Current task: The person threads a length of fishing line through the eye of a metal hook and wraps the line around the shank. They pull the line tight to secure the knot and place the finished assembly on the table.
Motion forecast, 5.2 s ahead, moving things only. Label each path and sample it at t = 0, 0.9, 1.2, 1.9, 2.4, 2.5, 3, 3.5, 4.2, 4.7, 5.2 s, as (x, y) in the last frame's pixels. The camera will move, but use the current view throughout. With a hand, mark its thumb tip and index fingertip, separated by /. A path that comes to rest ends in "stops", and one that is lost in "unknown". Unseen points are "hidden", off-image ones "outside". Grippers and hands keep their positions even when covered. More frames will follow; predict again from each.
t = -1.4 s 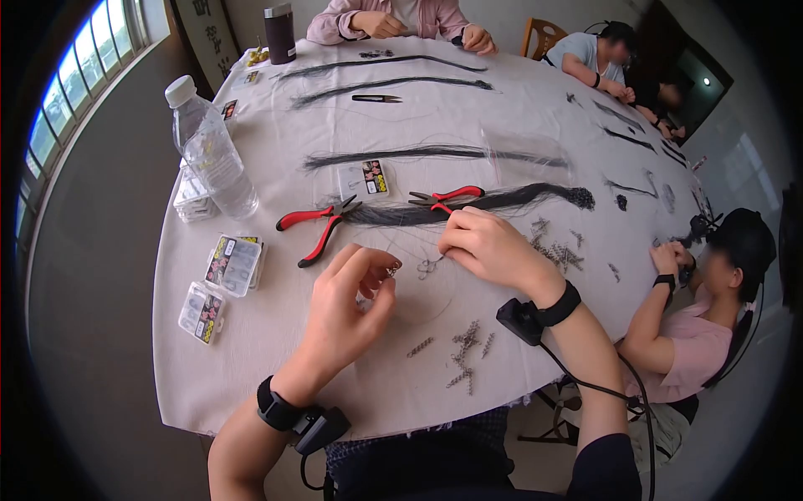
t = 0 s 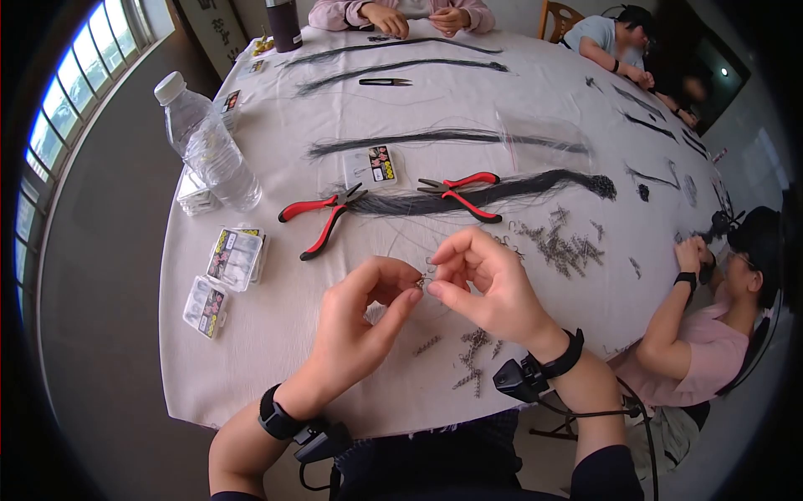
left hand: (413, 296)/(411, 280) (414, 297)/(415, 284) (414, 299)/(409, 285) (414, 299)/(412, 294) stops
right hand: (431, 284)/(436, 262) (432, 280)/(428, 277) (431, 283)/(424, 277) (430, 292)/(420, 281) (430, 291)/(430, 286) stops

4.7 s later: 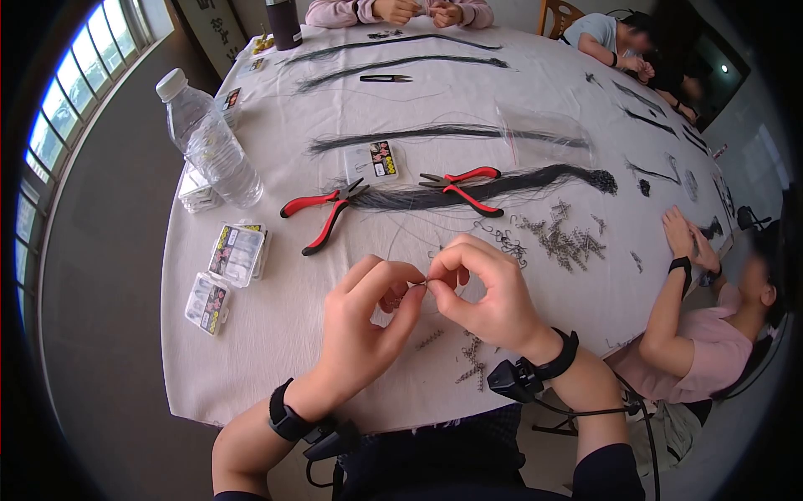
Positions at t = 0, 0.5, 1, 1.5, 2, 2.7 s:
right hand: (434, 285)/(435, 278) (435, 286)/(436, 278) (429, 288)/(431, 282) (440, 274)/(432, 279) (430, 282)/(417, 301) (439, 285)/(448, 284)

